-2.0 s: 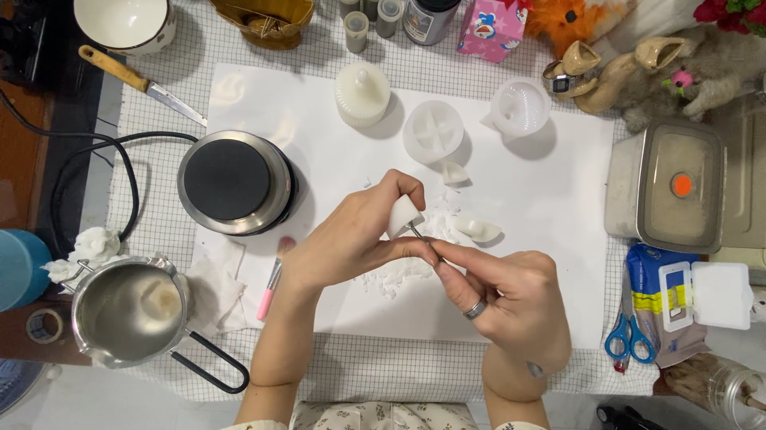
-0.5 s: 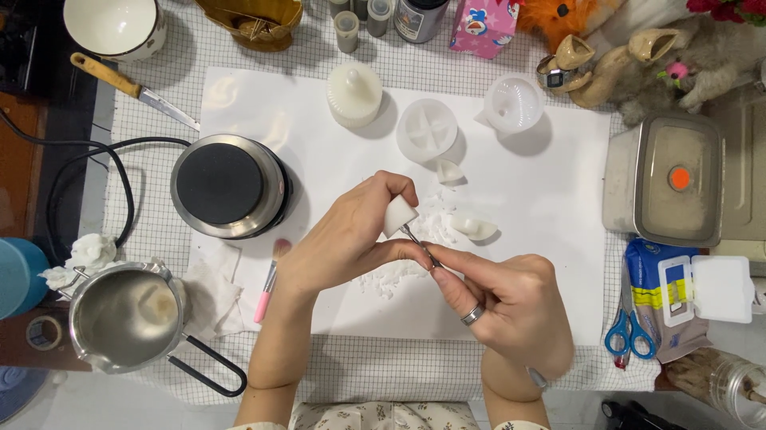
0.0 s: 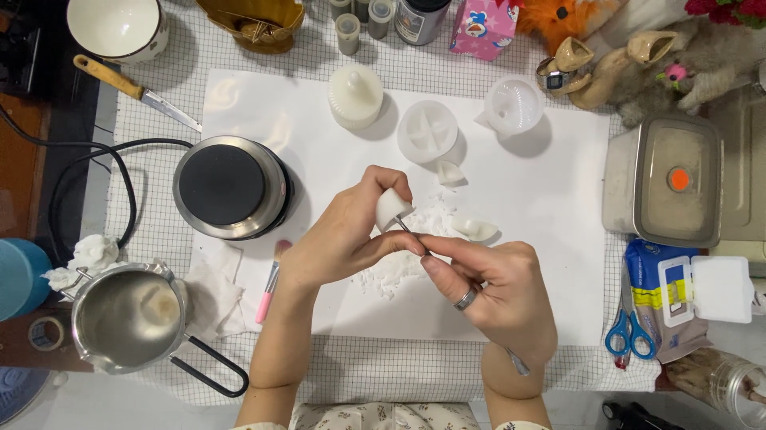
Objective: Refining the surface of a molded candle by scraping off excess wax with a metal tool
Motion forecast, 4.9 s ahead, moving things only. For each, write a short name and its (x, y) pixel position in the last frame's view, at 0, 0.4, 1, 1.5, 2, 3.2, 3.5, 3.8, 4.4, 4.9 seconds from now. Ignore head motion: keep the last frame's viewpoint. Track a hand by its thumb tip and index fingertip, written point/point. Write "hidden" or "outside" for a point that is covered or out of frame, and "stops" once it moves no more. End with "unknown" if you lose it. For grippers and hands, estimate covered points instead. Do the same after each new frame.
small white wax candle piece: (393, 209) (362, 198) (367, 197) (354, 207) (324, 196) (367, 237) (409, 203) (413, 213) stops
metal sculpting tool: (457, 289) (428, 277) (442, 290) (419, 283) (398, 265) (501, 258) (503, 265) (502, 269) (501, 283) (505, 273)
left hand: (422, 244)/(402, 199) (329, 218)/(375, 185) (335, 219)/(376, 185) (313, 235)/(364, 197) (291, 233)/(323, 181) (419, 221)/(404, 228) (427, 234)/(431, 191) (429, 235)/(436, 207) (423, 220)/(443, 224) (413, 218)/(452, 195)
right hand: (432, 261)/(415, 240) (408, 254)/(388, 239) (424, 271)/(408, 249) (396, 261)/(380, 243) (386, 250)/(376, 229) (523, 273)/(473, 232) (482, 246)/(472, 234) (464, 239)/(456, 228) (469, 264)/(445, 261) (460, 239)/(454, 231)

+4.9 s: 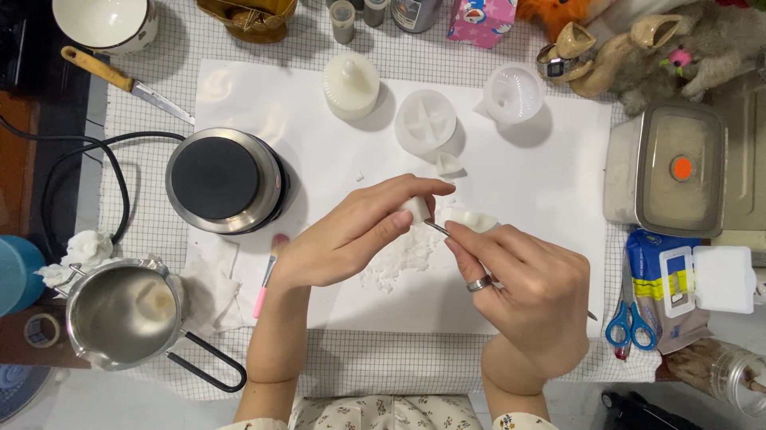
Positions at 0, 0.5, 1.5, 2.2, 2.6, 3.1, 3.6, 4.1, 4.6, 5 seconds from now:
small white wax candle piece: (415, 210) (422, 211) (402, 200) (398, 207) (412, 195) (441, 232) (432, 249) (430, 254) (420, 258) (422, 257)
metal sculpting tool: (505, 269) (510, 265) (520, 277) (525, 248) (586, 245) (620, 260) (610, 293) (577, 353) (541, 354) (538, 356)
left hand: (410, 213)/(450, 189) (421, 203)/(456, 208) (441, 241)/(420, 209) (449, 230)/(420, 209) (433, 220)/(438, 181) (460, 255)/(487, 202) (474, 289)/(479, 229) (456, 294)/(459, 235) (459, 309)/(440, 245) (461, 304)/(440, 239)
right hand: (459, 234)/(452, 226) (470, 233)/(457, 232) (470, 256)/(470, 246) (509, 231)/(506, 207) (586, 245)/(617, 217) (598, 290)/(543, 247) (539, 295)/(536, 268) (534, 359)/(529, 326) (514, 378)/(512, 332) (504, 368)/(502, 323)

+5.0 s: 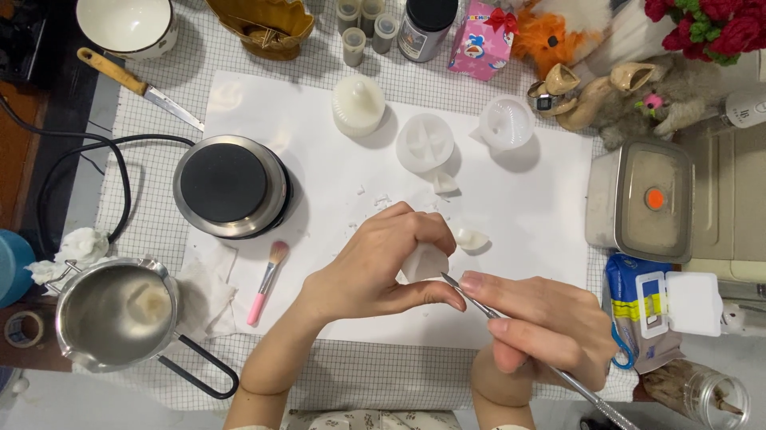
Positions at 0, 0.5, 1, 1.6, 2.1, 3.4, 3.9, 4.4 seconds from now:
small white wax candle piece: (425, 263) (416, 248) (416, 256) (415, 267) (423, 274) (415, 257) (416, 266) (416, 263)
metal sculpting tool: (535, 352) (545, 351) (544, 355) (538, 365) (530, 364) (556, 364) (540, 359) (530, 355)
left hand: (461, 308)/(442, 246) (450, 290)/(434, 242) (452, 304)/(436, 252) (447, 315)/(437, 264) (453, 329)/(441, 268) (460, 295)/(434, 243) (454, 300)/(435, 252) (452, 294)/(432, 250)
right hand: (505, 361)/(501, 324) (508, 363)/(504, 321) (503, 365)/(500, 325) (498, 370)/(494, 332) (498, 376)/(489, 341) (572, 403)/(555, 361) (512, 371)/(512, 332) (508, 370)/(506, 334)

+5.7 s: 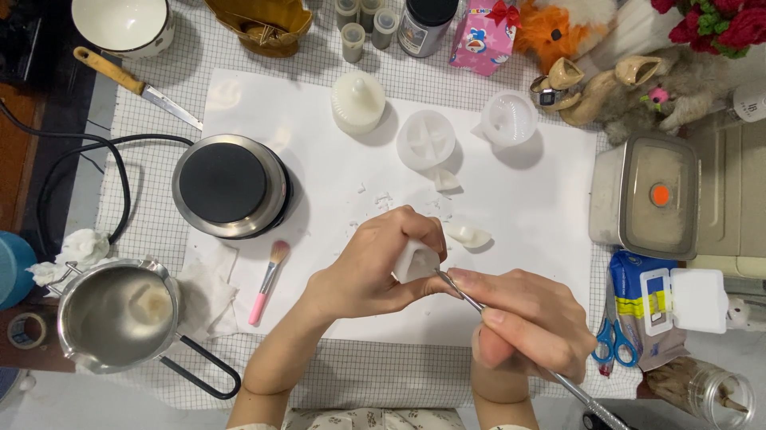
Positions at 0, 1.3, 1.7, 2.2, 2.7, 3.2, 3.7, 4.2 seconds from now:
metal sculpting tool: (527, 352) (557, 357) (526, 359) (516, 356) (518, 360) (512, 354) (494, 351) (563, 338)
left hand: (454, 291)/(429, 246) (455, 306)/(429, 246) (441, 304)/(428, 254) (442, 305)/(426, 256) (446, 309)/(425, 256) (443, 293)/(429, 252) (445, 279)/(431, 248) (457, 293)/(437, 252)
right hand: (498, 352)/(495, 318) (530, 363)/(519, 329) (505, 374)/(495, 336) (504, 381)/(496, 343) (498, 374)/(494, 338) (482, 367)/(480, 328) (457, 352)/(460, 316) (513, 330)/(493, 310)

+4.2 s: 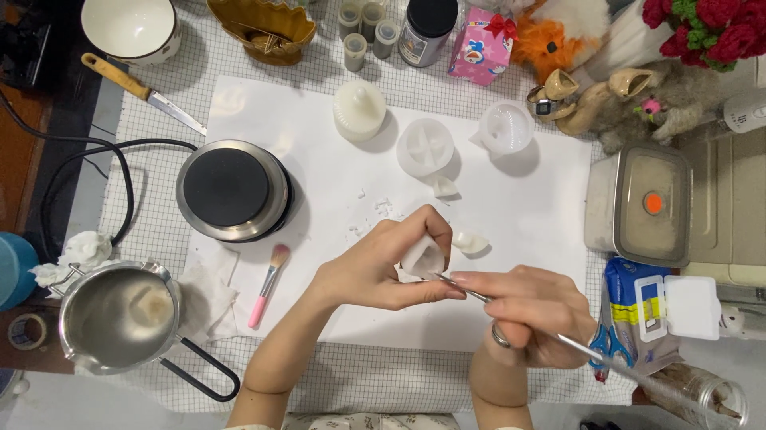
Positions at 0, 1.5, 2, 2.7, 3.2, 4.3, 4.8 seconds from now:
small white wax candle piece: (423, 257) (410, 268) (419, 255) (417, 247) (416, 218) (411, 247) (407, 262)
metal sculpting tool: (559, 338) (520, 379) (607, 348) (571, 356) (581, 347) (547, 358) (533, 362)
left hand: (456, 295)/(437, 255) (443, 313)/(429, 266) (456, 303)/(435, 233) (410, 234)/(440, 257) (451, 251)/(441, 208) (455, 279)/(430, 235) (446, 292)/(446, 236)
right hand: (510, 330)/(491, 312) (478, 371)/(459, 332) (541, 338)/(526, 308) (525, 358)/(502, 313) (514, 321)/(497, 293) (495, 339)/(493, 310) (501, 360)/(490, 326)

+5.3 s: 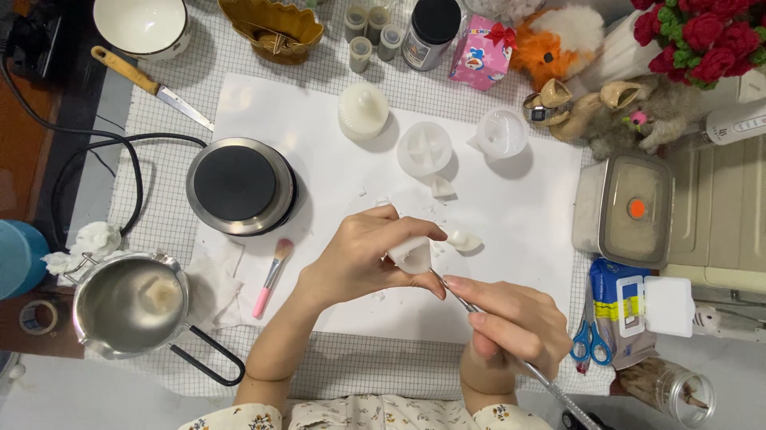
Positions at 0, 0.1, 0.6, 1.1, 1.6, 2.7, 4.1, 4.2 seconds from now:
metal sculpting tool: (509, 349) (506, 349) (506, 351) (540, 351) (509, 358) (496, 342) (543, 273) (524, 293)
left hand: (445, 296)/(438, 239) (443, 298)/(436, 241) (448, 312)/(431, 259) (448, 313)/(432, 261) (440, 298)/(416, 246) (443, 306)/(421, 252) (445, 286)/(432, 245) (447, 292)/(433, 248)
right hand: (485, 346)/(480, 318) (475, 354)/(471, 323) (483, 358)/(478, 325) (491, 336)/(483, 306) (516, 383)/(510, 355) (475, 349)/(470, 318) (535, 291)/(495, 282) (527, 310)/(497, 290)

